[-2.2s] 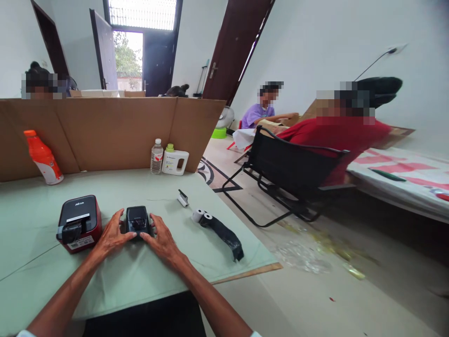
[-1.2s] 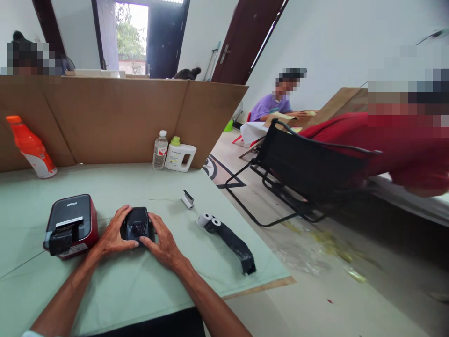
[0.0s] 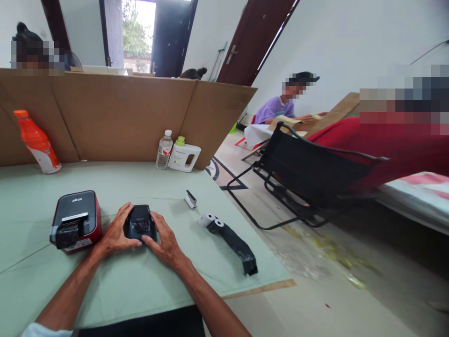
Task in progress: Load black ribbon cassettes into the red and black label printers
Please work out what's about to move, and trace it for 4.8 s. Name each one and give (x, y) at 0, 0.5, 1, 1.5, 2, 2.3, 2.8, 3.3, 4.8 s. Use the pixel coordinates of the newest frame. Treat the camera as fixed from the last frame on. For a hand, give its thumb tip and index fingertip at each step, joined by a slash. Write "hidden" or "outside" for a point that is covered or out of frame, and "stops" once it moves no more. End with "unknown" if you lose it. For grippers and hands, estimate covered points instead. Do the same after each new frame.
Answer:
left hand: (140, 243)/(134, 206) (138, 242)/(134, 207) (135, 232)/(135, 209) (131, 226)/(136, 212) (130, 222)/(137, 214) (133, 223)/(138, 220) (136, 233)/(137, 211) (134, 238)/(129, 208) (123, 229)/(130, 218)
right hand: (144, 236)/(148, 212) (144, 237)/(149, 212) (148, 233)/(149, 214) (147, 232)/(147, 218) (148, 228)/(145, 220) (148, 227)/(144, 220) (150, 226)/(140, 223) (148, 229)/(144, 213) (146, 231)/(144, 214)

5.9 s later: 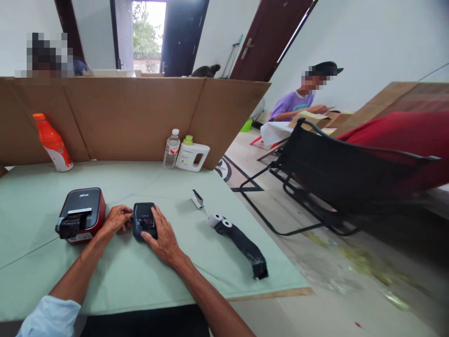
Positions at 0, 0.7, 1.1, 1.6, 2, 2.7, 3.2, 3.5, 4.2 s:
left hand: (133, 215)/(132, 212) (132, 215)/(135, 206) (133, 215)/(136, 202) (133, 216)/(137, 202) (135, 214)/(139, 201) (133, 218)/(139, 201) (136, 215)/(140, 201) stops
right hand: (144, 232)/(151, 207) (144, 233)/(152, 207) (144, 232)/(151, 207) (144, 232)/(152, 206) (144, 231)/(153, 206) (145, 231)/(153, 206) (145, 230)/(154, 205) (146, 229)/(151, 207) (149, 223)/(146, 216)

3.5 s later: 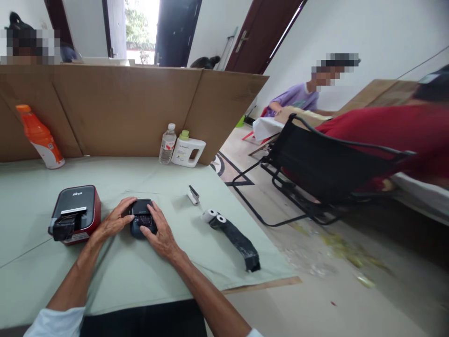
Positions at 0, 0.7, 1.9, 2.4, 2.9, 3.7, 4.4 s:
black ribbon cassette: hidden hidden hidden hidden (177, 224) (188, 223) (188, 223)
left hand: (134, 216)/(138, 200) (134, 211)/(138, 199) (134, 208)/(139, 199) (134, 206)/(139, 197) (134, 205)/(138, 196) (134, 203)/(137, 194) (135, 207)/(137, 195)
right hand: (142, 227)/(147, 205) (146, 221)/(142, 214) (144, 213)/(140, 215) (146, 215)/(140, 217) (182, 214)/(180, 219) (141, 226)/(140, 215) (140, 231)/(139, 215)

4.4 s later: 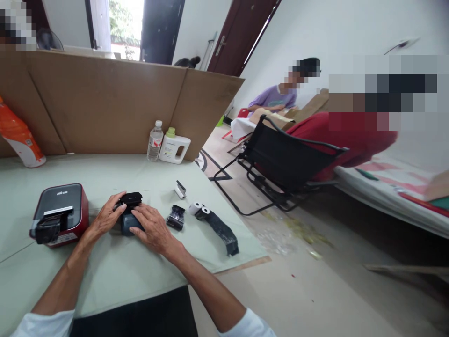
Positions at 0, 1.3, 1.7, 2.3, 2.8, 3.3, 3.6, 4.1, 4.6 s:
white roll with short black strip: (180, 189) (173, 190) (147, 208) (132, 211) stops
right hand: (130, 228)/(128, 212) (174, 187)/(176, 193) (152, 207)/(153, 214) (138, 213)/(131, 212) (139, 210)/(131, 213) (143, 209)/(134, 210) stops

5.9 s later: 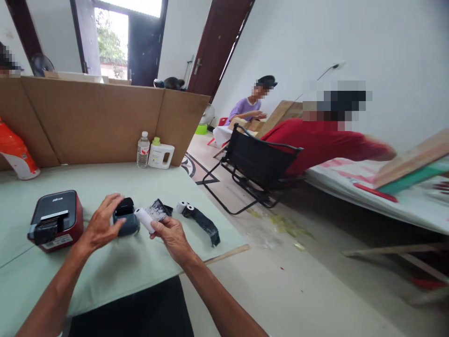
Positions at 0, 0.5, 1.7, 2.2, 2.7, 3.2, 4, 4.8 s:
white roll with short black strip: (149, 218) (140, 234) (135, 273) (135, 282) (136, 283) (137, 280) (145, 248) (134, 216)
left hand: (124, 220)/(127, 199) (140, 243)/(132, 224) (112, 270)/(130, 254) (118, 284)/(131, 266) (121, 285)/(135, 265) (117, 283)/(137, 265) (130, 251)/(135, 225) (121, 211)/(125, 202)
right hand: (150, 222)/(150, 227) (138, 244)/(133, 238) (113, 278)/(116, 289) (126, 286)/(116, 289) (121, 287)/(118, 301) (125, 283)/(124, 296) (137, 251)/(140, 259) (135, 218)/(130, 212)

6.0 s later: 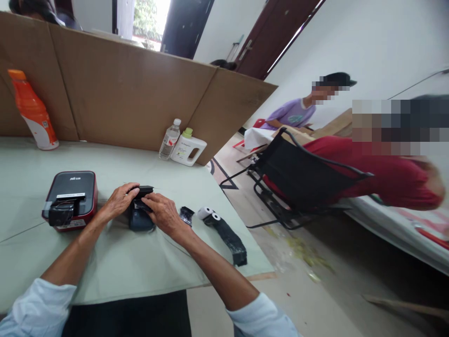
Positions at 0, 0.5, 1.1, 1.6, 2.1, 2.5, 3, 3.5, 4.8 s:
small black label printer: (141, 211) (140, 210) (139, 212) (139, 210) (140, 211) (139, 209) (139, 210) (139, 209) (174, 186)
left hand: (138, 189)/(141, 186) (138, 190)/(142, 187) (137, 203)/(143, 194) (137, 202)/(142, 195) (137, 203)/(142, 194) (137, 204)/(139, 192) (134, 228)/(139, 198) (133, 227)/(138, 194) (173, 204)/(176, 171)
right hand: (146, 208)/(138, 203) (143, 209)/(140, 208) (148, 215)/(140, 214) (142, 220)/(141, 213) (144, 217)/(147, 197) (142, 220)/(149, 197) (136, 232)/(148, 199) (137, 227)/(149, 198) (178, 223)/(180, 218)

